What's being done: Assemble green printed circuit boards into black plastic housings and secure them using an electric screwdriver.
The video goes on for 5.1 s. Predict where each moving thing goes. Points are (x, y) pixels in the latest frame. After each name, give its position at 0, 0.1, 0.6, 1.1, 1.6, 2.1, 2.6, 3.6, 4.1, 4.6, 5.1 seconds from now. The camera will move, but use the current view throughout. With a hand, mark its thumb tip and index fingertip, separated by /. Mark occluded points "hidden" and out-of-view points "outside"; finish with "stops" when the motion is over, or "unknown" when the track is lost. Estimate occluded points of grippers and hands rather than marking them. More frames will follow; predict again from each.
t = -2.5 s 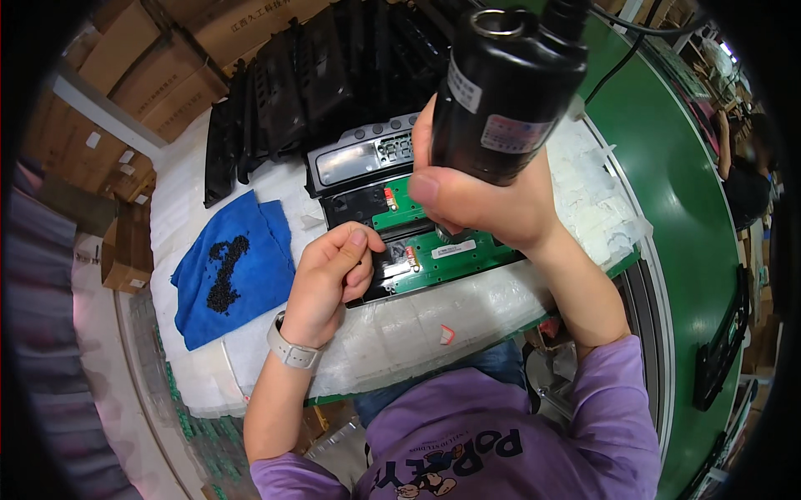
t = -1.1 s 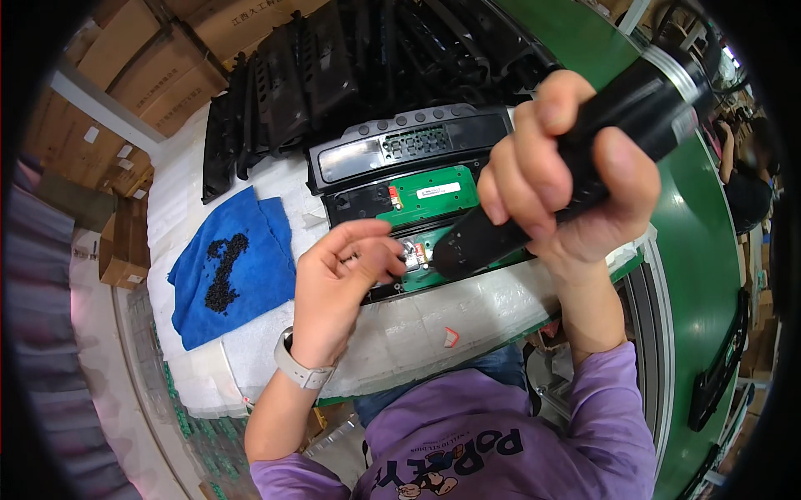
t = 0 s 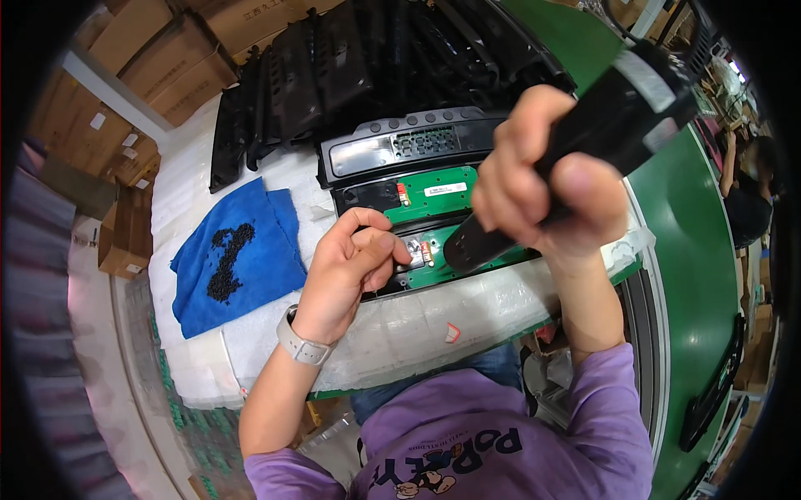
black electric screwdriver: (569, 156) (574, 168) (579, 180) (586, 168) (570, 228) (566, 263) (580, 184) (541, 212) (514, 235) (513, 218) (564, 182)
left hand: (390, 233)/(390, 225) (395, 241)/(395, 234) (403, 251)/(407, 251) (398, 243)/(405, 243) (372, 219)/(391, 224) (387, 222)/(400, 238) (407, 245)/(409, 254) (369, 220)/(386, 217) (366, 212)/(384, 210) (375, 218)/(385, 224) (410, 248)/(412, 242)
right hand: (578, 169)/(531, 147) (627, 137)/(581, 113) (659, 161)/(602, 120) (649, 179)/(570, 139) (517, 340)/(499, 259) (467, 355)/(478, 284) (679, 155)/(628, 113) (541, 250)/(493, 193) (433, 294)/(444, 236) (473, 274)/(452, 217) (660, 150)/(608, 119)

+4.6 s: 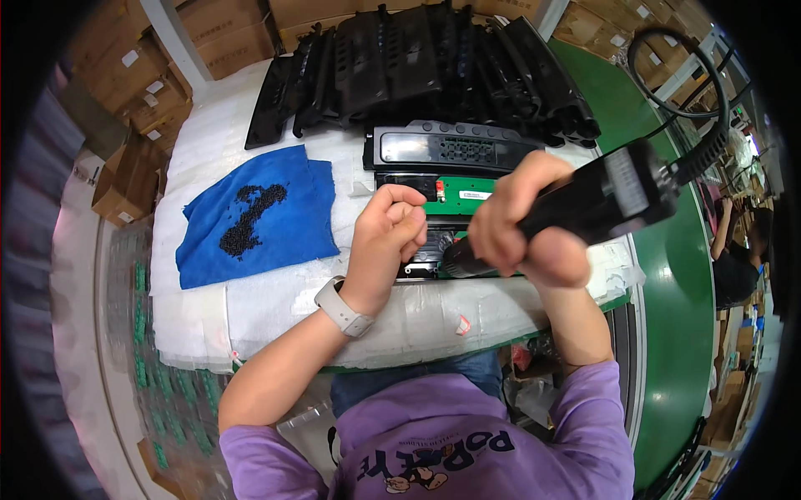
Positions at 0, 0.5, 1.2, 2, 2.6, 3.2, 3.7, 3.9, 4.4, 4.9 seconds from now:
black electric screwdriver: (569, 210) (595, 200) (626, 184) (614, 166) (598, 212) (614, 209) (618, 211) (637, 197) (646, 190) (634, 214)
left hand: (419, 203)/(424, 212) (448, 236)/(448, 232) (424, 214)/(429, 205) (404, 198)/(432, 206) (427, 202)/(465, 211) (450, 251)/(452, 251) (451, 265)/(453, 252) (437, 230)/(442, 221) (420, 212)/(430, 213) (423, 214)/(428, 224)
right hand: (540, 243)/(518, 204) (668, 189)/(636, 159) (660, 174)/(626, 156) (582, 164)/(575, 161) (647, 233)/(610, 185) (674, 212)/(643, 173) (666, 209)/(632, 176) (668, 194)/(630, 168) (612, 210)/(596, 193) (566, 231)/(574, 212)

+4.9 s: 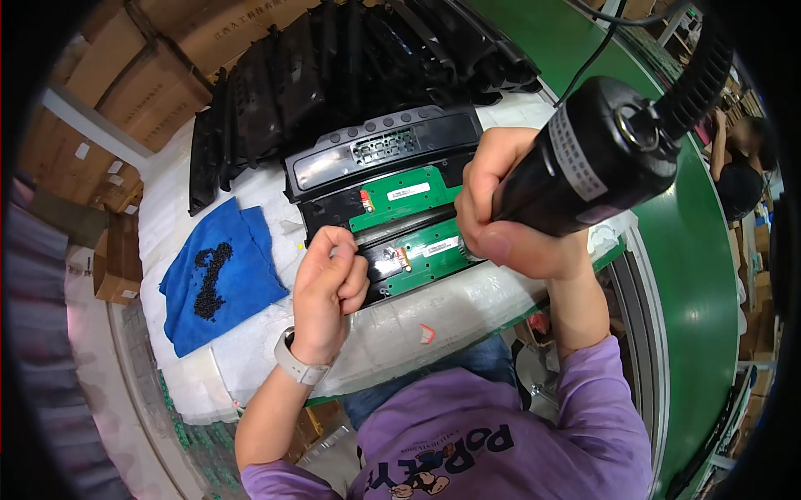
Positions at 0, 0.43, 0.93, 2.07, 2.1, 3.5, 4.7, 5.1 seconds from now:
black electric screwdriver: (573, 171) (567, 180) (550, 194) (536, 193) (539, 192) (599, 241) (545, 236) (562, 224)
left hand: (344, 238)/(353, 245) (366, 258)/(360, 248) (369, 260)/(376, 259) (394, 281)/(378, 271) (392, 280)/(376, 270) (416, 292)/(417, 264) (408, 296)/(415, 284) (225, 271)/(213, 267)
right hand: (472, 228)/(489, 193) (647, 172)/(600, 128) (645, 180)/(597, 134) (599, 150)/(554, 126) (601, 147)/(558, 122) (497, 301)/(522, 244) (658, 245)/(601, 199) (636, 245)/(580, 190)

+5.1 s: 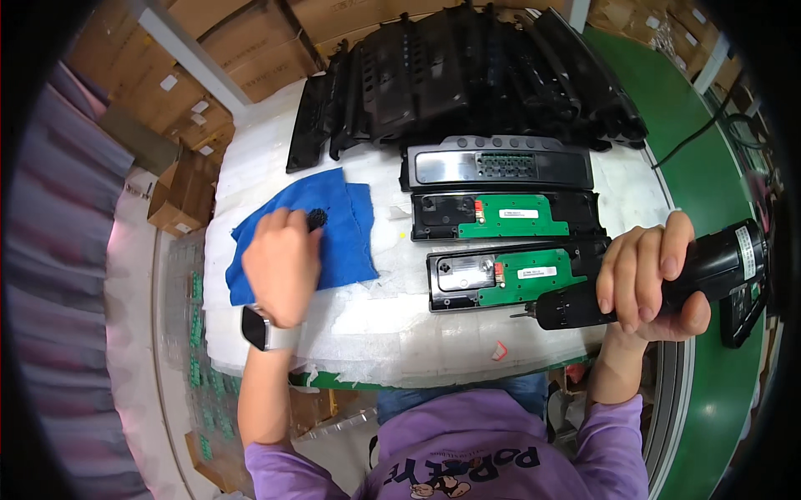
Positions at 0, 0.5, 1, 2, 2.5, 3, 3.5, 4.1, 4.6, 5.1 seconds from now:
black electric screwdriver: (657, 282) (668, 272) (665, 272) (672, 261) (710, 244) (713, 252) (708, 247) (724, 248) (661, 227) (661, 227)
black housing with green circuit board: (522, 276) (522, 276) (522, 276) (524, 276) (523, 269) (522, 270) (520, 272) (529, 271) (537, 268) (525, 233)
left hand: (313, 234)/(302, 228) (281, 233)/(273, 237) (493, 292)/(501, 283) (492, 302)/(491, 264) (488, 309)/(507, 290) (490, 309)/(507, 291) (492, 308)/(507, 291) (492, 309)/(496, 261) (482, 293)/(470, 278) (453, 220)/(452, 215)
right hand: (705, 314)/(677, 258) (710, 304)/(683, 249) (732, 280)/(709, 240) (728, 243)/(708, 216) (695, 250)/(677, 217) (669, 270)/(670, 238) (672, 270)/(669, 225) (718, 251)/(703, 204) (638, 242)/(645, 196) (584, 196)/(597, 171)

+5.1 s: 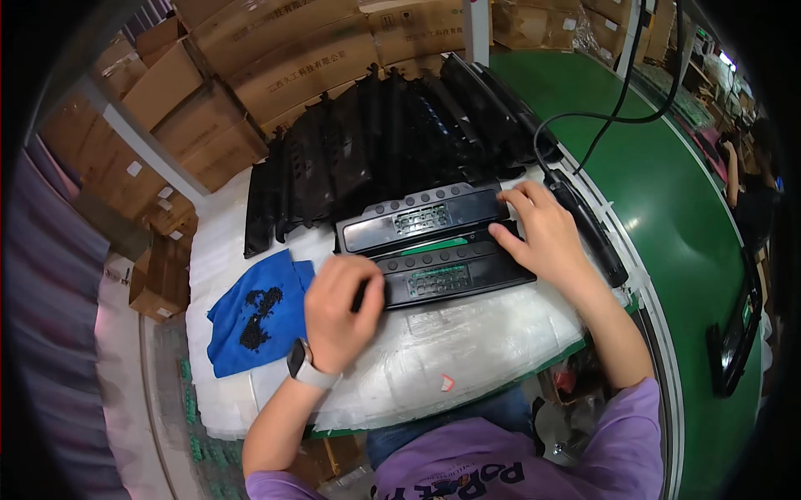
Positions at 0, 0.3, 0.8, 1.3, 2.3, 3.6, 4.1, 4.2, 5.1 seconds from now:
black housing with green circuit board: (446, 275) (421, 289) (421, 289) (421, 289) hidden hidden hidden hidden hidden
glossy black housing with button panel: (423, 217) (412, 221) (421, 230) (472, 225) (508, 311) (710, 326) stops
empty black plastic housing: hidden hidden hidden hidden hidden (273, 167) (286, 159) (285, 161) (384, 314)
left hand: (377, 279)/(374, 275) (335, 450)/(363, 399) (285, 474)/outside (373, 411)/(434, 380) (456, 394)/(474, 369) (335, 206)/(306, 174) (299, 202)/(283, 179) (281, 206)/(264, 191) (322, 321)/(326, 297)
right hand: (499, 227)/(509, 200) (458, 213)/(464, 177) (470, 230)/(479, 202) (554, 230)/(549, 206) (576, 354)/(563, 293) (524, 241)/(528, 241) (509, 262)/(514, 264) (508, 262)/(513, 265) (460, 352)/(442, 318)

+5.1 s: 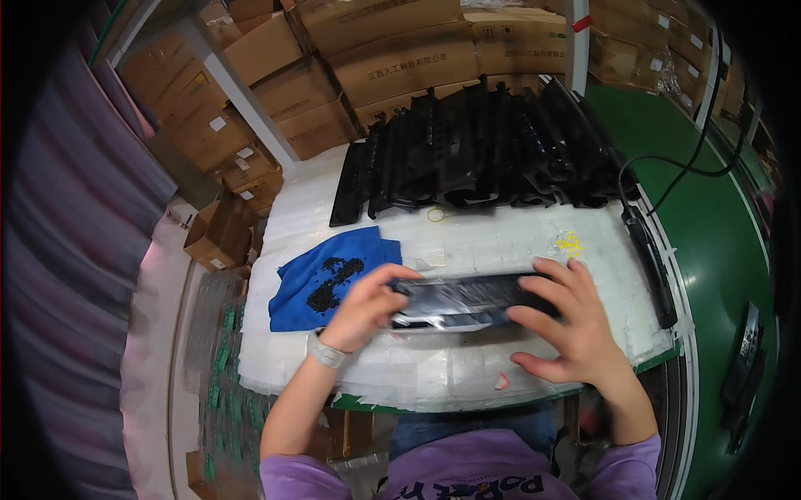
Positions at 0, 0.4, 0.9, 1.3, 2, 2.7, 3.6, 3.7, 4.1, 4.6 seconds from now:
empty black plastic housing: (469, 302) (514, 313) (520, 319) (517, 335) (512, 337) (503, 342) (508, 333) (510, 338) (517, 347) (521, 334)
empty black plastic housing: (373, 171) (377, 163) (382, 169) (463, 287) (503, 287) (507, 286) (505, 282) (507, 287) (517, 296) (516, 289)
empty black plastic housing: hidden hidden hidden hidden (396, 165) (396, 159) (355, 171) (349, 174) (446, 255) (504, 257)
left hand: (404, 298)/(412, 277) (373, 174)/(364, 172) (358, 201)/(356, 195) (379, 332)/(394, 311) (430, 272)/(437, 268) (392, 177)/(374, 173) (326, 192)/(328, 191) (317, 201)/(324, 198) (370, 265)/(377, 261) (453, 240)/(456, 232)
right hand: (526, 353)/(523, 316) (519, 344)/(516, 304) (519, 347)/(518, 312) (522, 363)/(515, 331) (512, 368)/(511, 322) (538, 336)/(539, 307) (507, 345)/(503, 307) (512, 350)/(505, 315) (514, 362)/(506, 323) (510, 365)/(507, 326)

